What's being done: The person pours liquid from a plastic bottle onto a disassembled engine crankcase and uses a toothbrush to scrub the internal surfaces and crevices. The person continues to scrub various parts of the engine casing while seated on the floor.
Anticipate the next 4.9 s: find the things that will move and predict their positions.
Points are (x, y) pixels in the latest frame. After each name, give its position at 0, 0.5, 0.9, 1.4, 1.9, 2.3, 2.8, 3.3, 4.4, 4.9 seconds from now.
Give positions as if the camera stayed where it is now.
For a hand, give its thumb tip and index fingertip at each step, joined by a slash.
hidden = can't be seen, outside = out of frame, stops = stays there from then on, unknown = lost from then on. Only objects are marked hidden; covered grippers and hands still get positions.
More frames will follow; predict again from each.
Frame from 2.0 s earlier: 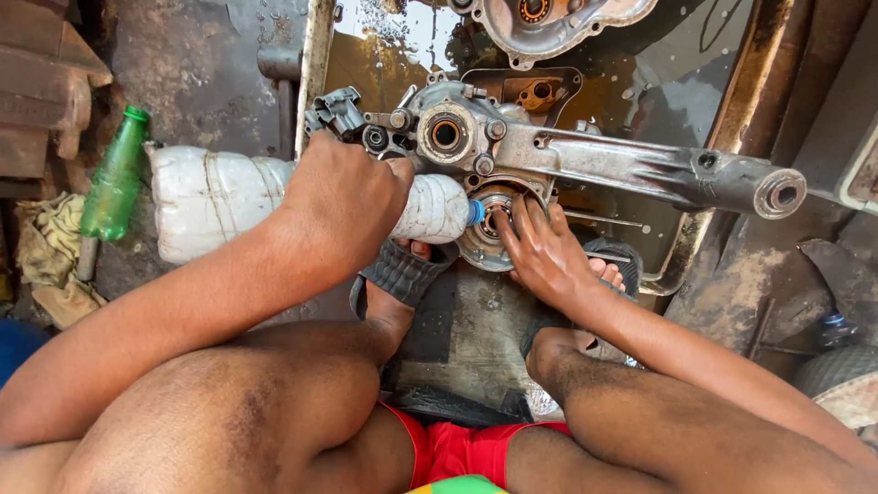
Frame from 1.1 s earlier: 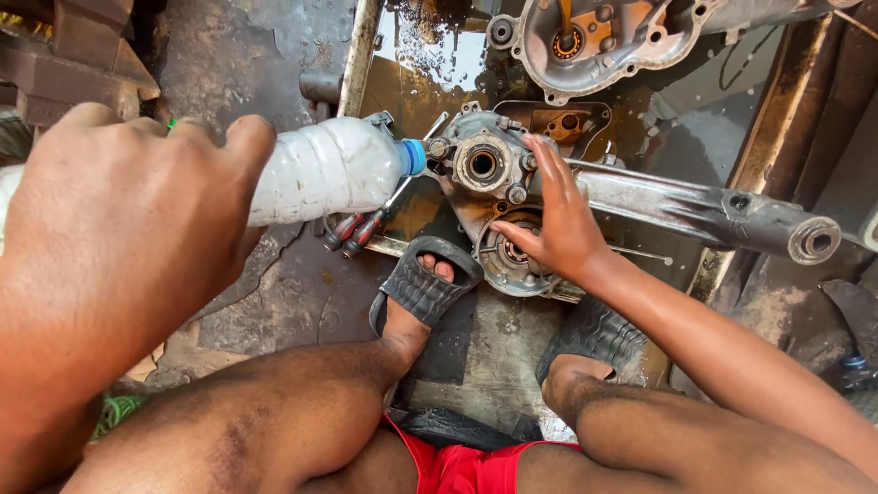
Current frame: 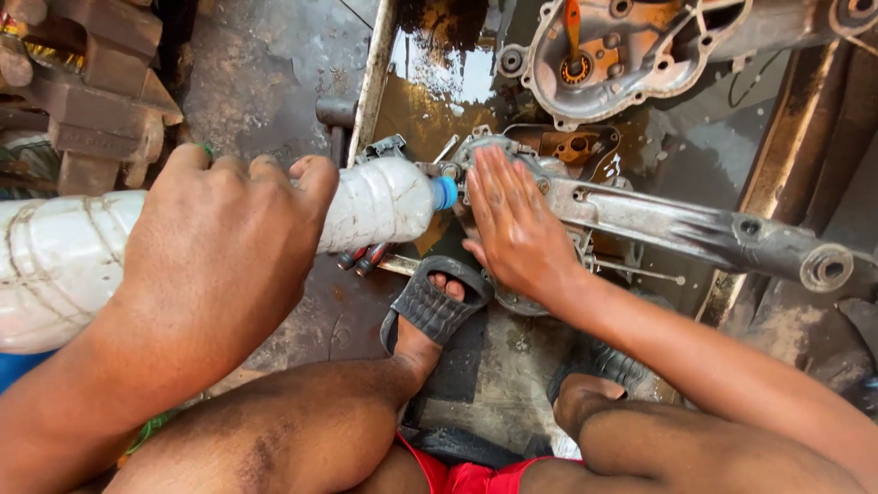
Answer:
white plastic bottle with blue cap: (206, 240) (216, 267) (278, 275) (385, 247) (393, 193) (311, 91) (191, 94) (207, 96) (218, 98) (218, 98)
small orange-handled brush: (572, 30) (572, 30) (572, 30) (572, 30) (572, 30) (572, 30) (550, 7) (606, 8) (623, 235) (651, 244)
left hand: (275, 206)/(287, 194) (290, 245)/(306, 234) (340, 253)/(358, 245) (436, 229)/(450, 228) (393, 240)/(406, 155) (322, 146)/(278, 50) (227, 111)/(159, 104) (264, 125)/(185, 127) (506, 172)/(504, 149) (550, 170)/(528, 160)
right hand: (457, 240)/(467, 170) (483, 224)/(464, 183) (506, 233)/(489, 196) (572, 237)/(591, 253) (597, 201)/(588, 195) (638, 137)/(631, 124) (550, 22)/outside (572, 15)/(594, 34) (596, 216)/(595, 212) (640, 221)/(625, 227)

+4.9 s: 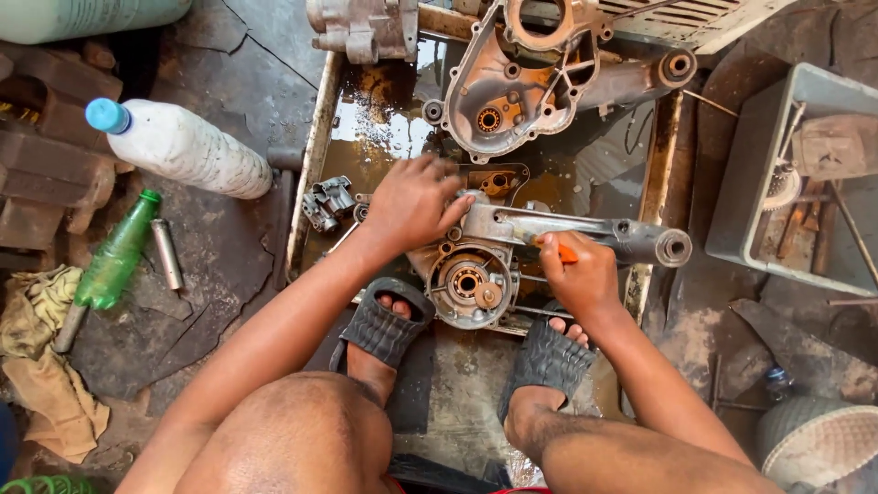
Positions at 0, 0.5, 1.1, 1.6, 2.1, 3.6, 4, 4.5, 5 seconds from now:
small orange-handled brush: (551, 247) (531, 266) (480, 278) (487, 285) (462, 289) (430, 278) (414, 270) (433, 282) (451, 280)
left hand: (471, 197)/(456, 192) (464, 202)/(457, 197) (466, 202)/(456, 197) (467, 203)/(457, 200) (467, 200)/(458, 195) (357, 213)/(364, 201) (363, 216)/(362, 201) (381, 232)/(370, 212) (415, 257)/(392, 236)
right hand: (548, 235)/(538, 242) (532, 269)/(517, 259) (466, 272)/(464, 265) (467, 283)/(461, 276) (449, 286)/(448, 279) (430, 292)/(422, 282) (413, 285)/(404, 274) (428, 288)/(423, 279) (446, 282)/(439, 282)

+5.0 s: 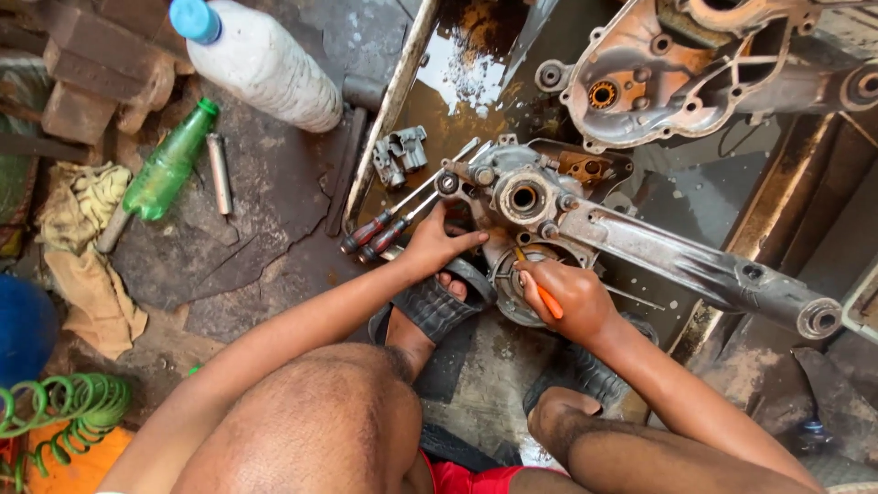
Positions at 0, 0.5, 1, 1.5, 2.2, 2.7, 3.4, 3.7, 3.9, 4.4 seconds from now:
small orange-handled brush: (532, 277) (546, 286) (604, 267) (609, 268) (639, 291) (648, 315) (619, 347) (613, 343) (621, 344) (634, 338)
left hand: (488, 236)/(462, 204) (503, 235)/(473, 217) (489, 240)/(468, 212) (437, 182)/(443, 171) (434, 164)/(450, 173) (442, 128)/(455, 136) (565, 258)/(552, 177) (609, 239)/(561, 190) (604, 232)/(539, 203) (602, 222)/(562, 190)
right hand: (526, 277)/(516, 275) (540, 282)/(531, 278) (603, 258)/(581, 258) (608, 259)/(595, 261) (634, 276)/(615, 280) (648, 306)/(624, 300) (616, 340)/(597, 330) (611, 335)/(591, 329) (621, 337)/(602, 329) (627, 325)/(603, 330)

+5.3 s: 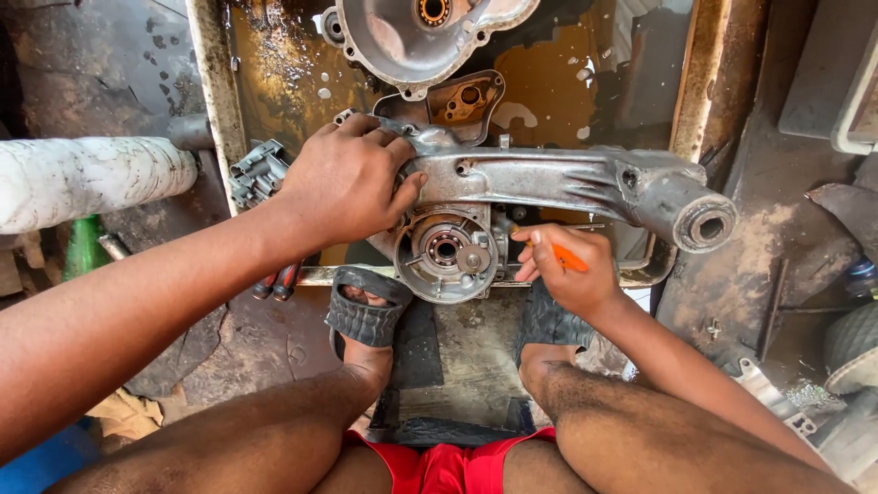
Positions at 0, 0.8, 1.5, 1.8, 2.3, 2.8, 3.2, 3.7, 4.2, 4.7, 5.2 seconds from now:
small orange-handled brush: (549, 247) (564, 223) (560, 219) (562, 220) (565, 232) (545, 248) (546, 245) (496, 244) (503, 263) (506, 321) (416, 279)
left hand: (414, 180)/(401, 159) (416, 171)/(402, 155) (415, 169)/(406, 154) (418, 169)/(406, 154) (418, 170)/(407, 155) (418, 176)/(406, 159) (417, 176)/(404, 161) (421, 178)/(396, 169) (409, 193)/(390, 151) (361, 217)/(345, 163) (285, 212)/(279, 174)
right hand: (535, 235)/(517, 240) (563, 214)/(536, 209) (572, 210)/(540, 209) (572, 210)/(539, 212) (570, 218)/(540, 222) (538, 247)/(518, 241) (537, 231)/(517, 247) (485, 238)/(465, 234) (488, 262)/(478, 247) (492, 336)/(473, 312) (429, 291)/(412, 277)

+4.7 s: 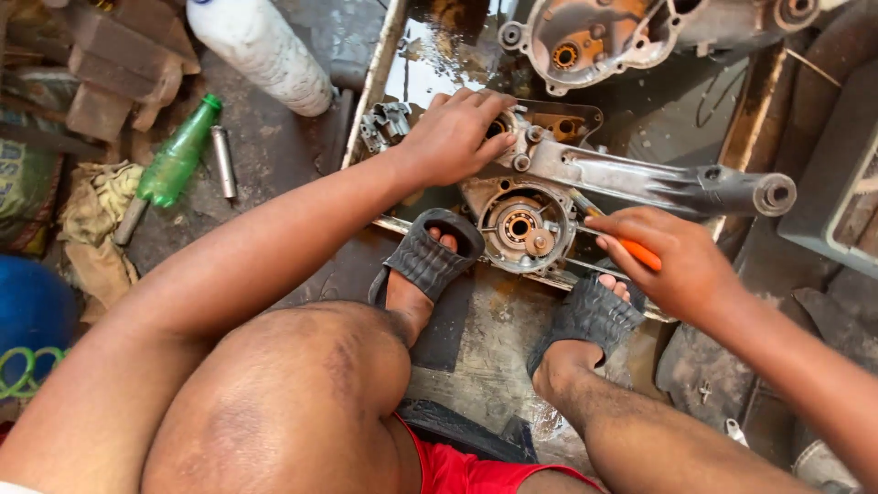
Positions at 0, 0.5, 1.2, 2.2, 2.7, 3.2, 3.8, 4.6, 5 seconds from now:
small orange-handled brush: (617, 233) (511, 222) (499, 240) (509, 235) (502, 241) (500, 233) (506, 224) (499, 130) (473, 43)
left hand: (516, 136)/(513, 100) (451, 120)/(454, 95) (427, 177)/(428, 122) (428, 134)/(422, 113) (419, 106)/(422, 118) (423, 107)/(418, 116) (429, 97)/(426, 107) (440, 96)/(440, 112) (436, 96)/(433, 104)
right hand: (601, 244)/(588, 225) (519, 233)/(507, 221) (497, 242)/(498, 231) (505, 241)/(488, 218) (510, 238)/(493, 216) (503, 235)/(488, 210) (498, 226)/(494, 208) (473, 124)/(470, 140) (455, 28)/(458, 63)

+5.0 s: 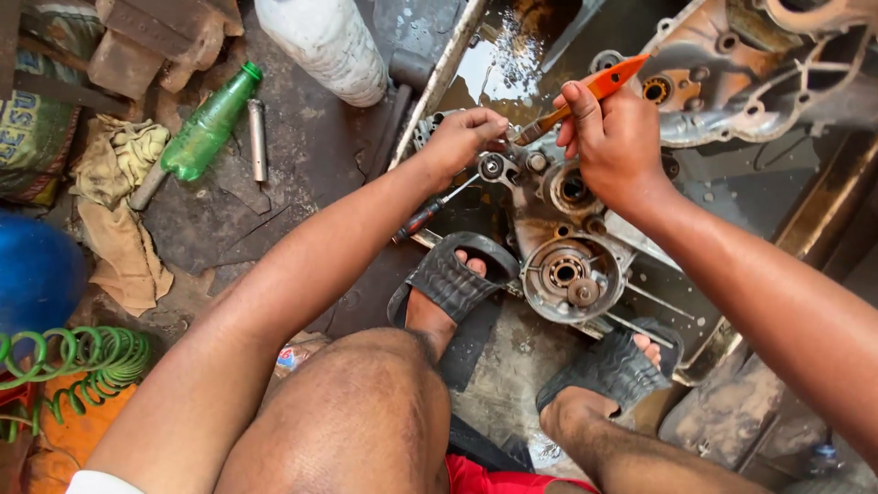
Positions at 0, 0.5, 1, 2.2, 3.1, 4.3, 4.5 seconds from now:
small orange-handled brush: (579, 100) (560, 91) (548, 109) (557, 97) (610, 81) (682, 172) (756, 201)
left hand: (506, 123)/(502, 133) (511, 120)/(513, 130) (516, 121)/(521, 132) (521, 107)/(521, 140) (521, 127)/(524, 128) (540, 181)/(555, 156) (536, 178)/(538, 156)
right hand: (565, 83)/(553, 114) (550, 80)/(541, 107) (536, 109)/(541, 117) (546, 91)/(545, 102) (601, 72)/(581, 93) (655, 162)/(648, 163) (730, 178)/(716, 187)

